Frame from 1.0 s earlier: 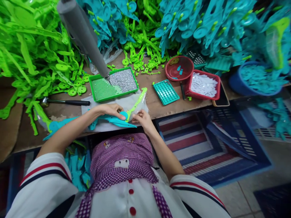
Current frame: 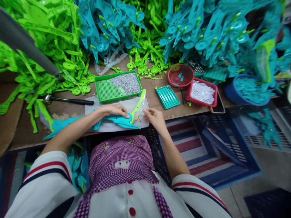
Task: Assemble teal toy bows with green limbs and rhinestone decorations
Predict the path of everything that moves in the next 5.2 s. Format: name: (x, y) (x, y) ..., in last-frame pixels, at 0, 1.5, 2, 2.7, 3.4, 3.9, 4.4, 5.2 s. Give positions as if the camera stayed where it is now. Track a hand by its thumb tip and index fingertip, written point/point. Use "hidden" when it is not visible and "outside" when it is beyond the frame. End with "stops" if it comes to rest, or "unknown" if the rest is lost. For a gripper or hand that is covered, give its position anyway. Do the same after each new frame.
teal toy bow with green limbs: (97, 125) (90, 118) (92, 117) (91, 117) (90, 116) (90, 116) (90, 117) (95, 120)
gray electric screwdriver: (27, 47) (120, 59) (126, 66) (134, 59) (137, 96) (132, 99) (135, 76) (69, 55)
right hand: (141, 108)/(142, 111) (112, 64)/(110, 70) (115, 68)/(113, 74) (131, 62)/(120, 66) (138, 106)/(125, 100) (120, 108)/(122, 109) (122, 88)/(123, 90) (139, 99)/(142, 90)

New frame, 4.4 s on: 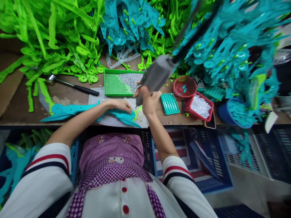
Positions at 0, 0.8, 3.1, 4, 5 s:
teal toy bow with green limbs: (93, 107) (99, 111) (99, 110) (97, 106) (99, 109)
gray electric screwdriver: (155, 76) (85, 33) stops
left hand: (131, 113)/(132, 112) (132, 125)/(132, 127) (122, 127)/(120, 125) (131, 120)/(126, 119) (99, 108)/(97, 103)
right hand: (138, 85)/(136, 88) (148, 100)/(152, 92) (137, 133)/(133, 118) (148, 108)/(141, 105) (141, 105)/(147, 114)

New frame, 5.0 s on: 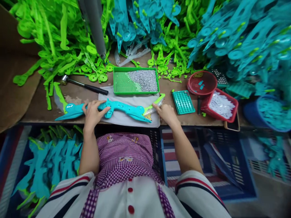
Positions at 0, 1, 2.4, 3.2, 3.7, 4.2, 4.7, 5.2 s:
gray electric screwdriver: (94, 24) (112, 42) (153, 56) (193, 104) (184, 104) (172, 105) (201, 96) (182, 64)
left hand: (109, 107)/(107, 102) (106, 106)/(108, 102) (106, 107)/(107, 103) (154, 122)/(154, 126) (153, 115)/(154, 121) (155, 117)/(153, 123) (155, 121)/(155, 125) (95, 113)/(92, 104)
right hand: (152, 105)/(158, 113) (103, 48)/(107, 49) (142, 57)/(137, 60) (191, 114)/(160, 102) (183, 114)/(155, 102) (172, 115)/(152, 108) (189, 109)/(160, 97) (180, 76)/(155, 76)

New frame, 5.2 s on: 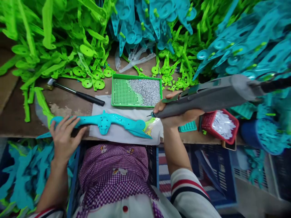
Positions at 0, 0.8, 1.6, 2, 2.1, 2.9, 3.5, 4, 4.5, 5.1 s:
gray electric screwdriver: (205, 98) (170, 78) (178, 107) (156, 114) (154, 114) (125, 137) (92, 119) (85, 132) (90, 81) (89, 30)
left hand: (85, 127)/(82, 118) (90, 124)/(89, 114) (91, 124)/(89, 115) (91, 123)/(89, 115) (90, 123)/(89, 115) (103, 145)/(93, 104) (107, 127)/(81, 119) (99, 131)/(75, 124) (108, 108)/(85, 95) (39, 130)/(24, 125)
right hand: (200, 113)/(162, 97) (168, 86)/(149, 79) (179, 123)/(149, 103) (155, 128)/(133, 112) (152, 130)/(132, 115) (108, 140)/(108, 114) (223, 113)/(221, 114) (235, 117)/(227, 117) (201, 127)/(201, 121) (126, 120)/(124, 116)

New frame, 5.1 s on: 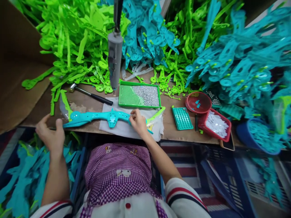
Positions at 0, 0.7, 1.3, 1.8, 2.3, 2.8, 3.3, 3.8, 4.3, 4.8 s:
teal toy bow with green limbs: (112, 117) (114, 126) (114, 128) (113, 128) (117, 122) (115, 119) (119, 119) (121, 114) (118, 118) (117, 124)
left hand: (61, 121)/(50, 116) (61, 138)/(58, 130) (58, 137)/(58, 132) (55, 131)/(57, 128) (63, 123)/(65, 121) (64, 118)/(64, 116) (47, 120)/(41, 118) unknown
right hand: (129, 117)/(128, 114) (81, 137)/(78, 140) (77, 138)/(75, 149) (166, 118)/(169, 115) (170, 103)/(169, 108) (167, 104)/(174, 104) (178, 109)/(183, 109) (180, 113)/(181, 115) (171, 126)/(171, 124) (166, 125)/(168, 128)

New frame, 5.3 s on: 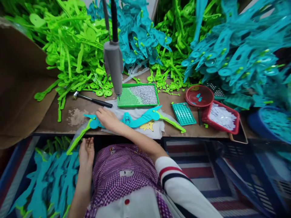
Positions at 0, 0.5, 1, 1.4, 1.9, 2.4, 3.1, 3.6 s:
teal toy bow with green limbs: (127, 119) (127, 119) (126, 119) (119, 123) (117, 124) (120, 121) (126, 119) (120, 120)
small hammer with black handle: (92, 100) (87, 98) (151, 125) (157, 134) (172, 130) (173, 134) (109, 126) (96, 126)
left hand: (85, 138)/(87, 141) (106, 149)/(105, 148) (126, 129)/(129, 119) (114, 131)/(120, 124) (113, 131)/(120, 125) (116, 129)/(123, 123) (71, 138)/(73, 138) (72, 136)/(75, 139)
right hand: (97, 116)/(95, 117) (91, 102)/(90, 100) (149, 131)/(148, 130) (158, 137)/(156, 138) (165, 133)/(161, 135) (173, 138)/(171, 143) (109, 130)/(110, 129) (97, 130)/(102, 130)

